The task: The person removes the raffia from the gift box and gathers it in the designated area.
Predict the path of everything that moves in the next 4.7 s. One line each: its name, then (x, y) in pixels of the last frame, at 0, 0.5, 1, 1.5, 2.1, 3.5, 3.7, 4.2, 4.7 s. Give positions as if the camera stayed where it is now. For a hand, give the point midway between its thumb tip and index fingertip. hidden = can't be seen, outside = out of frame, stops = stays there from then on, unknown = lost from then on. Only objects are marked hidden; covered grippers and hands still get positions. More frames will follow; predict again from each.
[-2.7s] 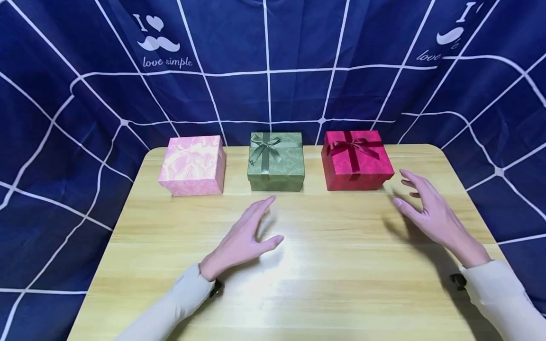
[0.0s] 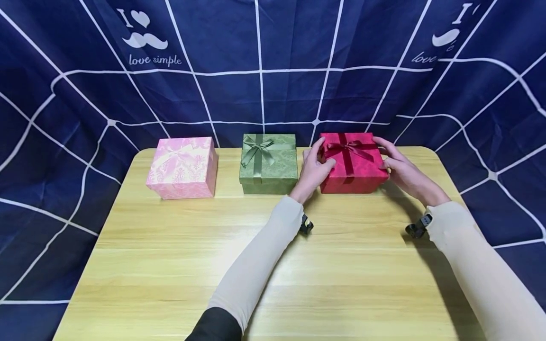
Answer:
red gift box lid with ribbon bow: (353, 156) (354, 155) (356, 153) (360, 149) (360, 152) (370, 168) (373, 167) (381, 163) (383, 178)
left hand: (338, 148) (339, 148) (340, 145) (343, 141) (340, 138) (348, 166) (348, 164) (349, 162) (346, 170)
right hand: (386, 151) (389, 150) (392, 147) (398, 142) (401, 142) (415, 168) (416, 170) (416, 173) (426, 174)

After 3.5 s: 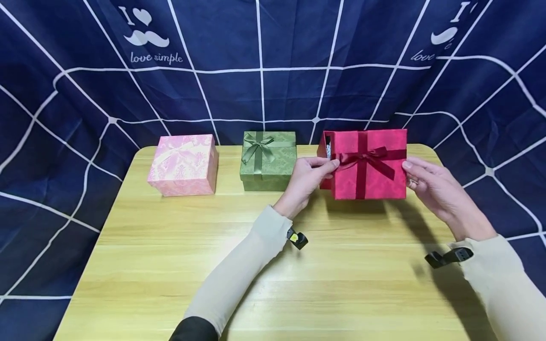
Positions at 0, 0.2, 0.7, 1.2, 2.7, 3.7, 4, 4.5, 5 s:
red gift box lid with ribbon bow: (369, 164) (372, 164) (380, 159) (382, 174) (362, 200) (359, 208) (357, 212) stops
left hand: (348, 162) (348, 161) (349, 158) (345, 166) (341, 195) (342, 204) stops
right hand: (413, 164) (414, 165) (414, 168) (423, 170) (404, 202) (394, 207) (392, 210) (391, 210) (388, 208)

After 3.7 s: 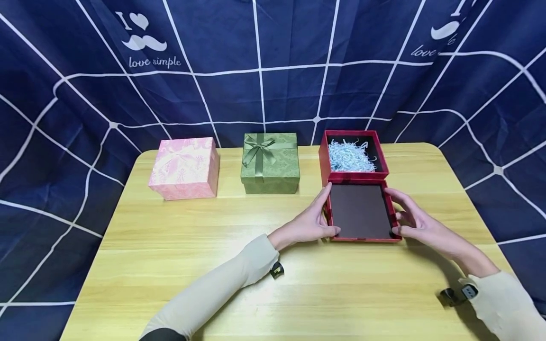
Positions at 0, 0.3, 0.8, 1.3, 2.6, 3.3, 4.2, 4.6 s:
bunch of light blue raffia: (350, 157) (350, 157) (350, 157) (350, 157) (350, 157) (350, 157) (342, 152) (338, 151)
left hand: (345, 206) (343, 208) (342, 209) (343, 209) (342, 171) (348, 155) (352, 150) (351, 149)
right hand: (399, 209) (397, 212) (395, 211) (393, 209) (397, 157) (369, 140) (347, 153) (341, 155)

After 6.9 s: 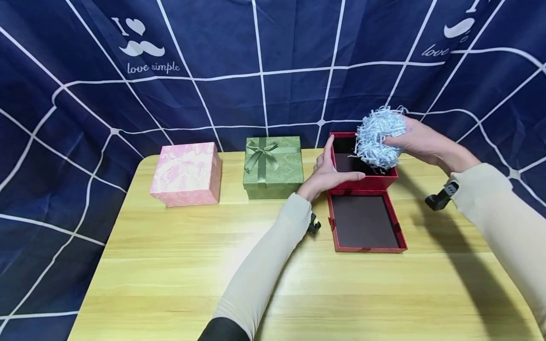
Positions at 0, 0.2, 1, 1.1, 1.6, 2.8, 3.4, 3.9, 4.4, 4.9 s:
bunch of light blue raffia: (381, 138) (392, 137) (427, 143) (424, 145) (409, 151) stops
left hand: (357, 152) (357, 151) (357, 152) (357, 152) (357, 152) (357, 151) (293, 149) (263, 155) (248, 159) (250, 158)
right hand: (391, 132) (401, 130) (438, 135) (435, 137) (415, 145) (440, 133) (425, 142) (405, 152) (372, 155) (332, 162)

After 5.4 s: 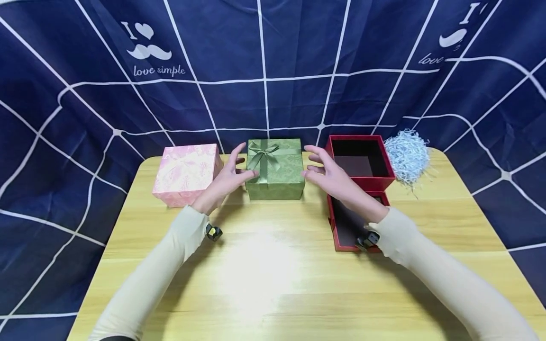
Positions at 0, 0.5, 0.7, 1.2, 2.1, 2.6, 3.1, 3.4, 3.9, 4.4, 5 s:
left hand: (257, 156) (258, 156) (258, 157) (258, 155) (259, 157) (259, 154) (258, 148) (259, 144) (253, 143) (249, 151) (251, 171)
right hand: (312, 159) (306, 157) (305, 158) (306, 158) (308, 156) (309, 153) (311, 147) (313, 145) (314, 151) (316, 155) (316, 167)

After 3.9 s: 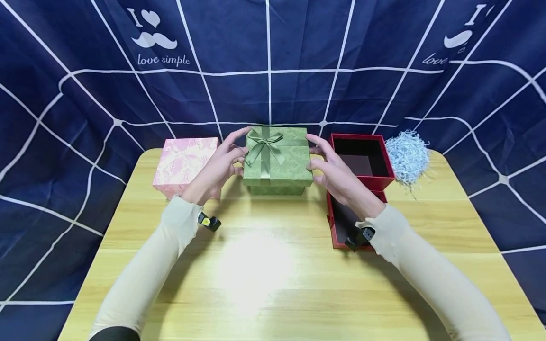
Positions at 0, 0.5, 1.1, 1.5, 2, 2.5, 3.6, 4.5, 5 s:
green gift box lid with ribbon bow: (278, 155) (277, 161) (278, 163) (279, 166) (281, 170) (289, 186) (283, 216) (278, 218) (278, 218)
left hand: (255, 138) (252, 145) (253, 165) (254, 170) (255, 174) (255, 185) (261, 218) (260, 224) (261, 223)
right hand: (316, 148) (318, 152) (318, 164) (322, 164) (325, 172) (326, 190) (318, 215) (312, 219) (308, 217)

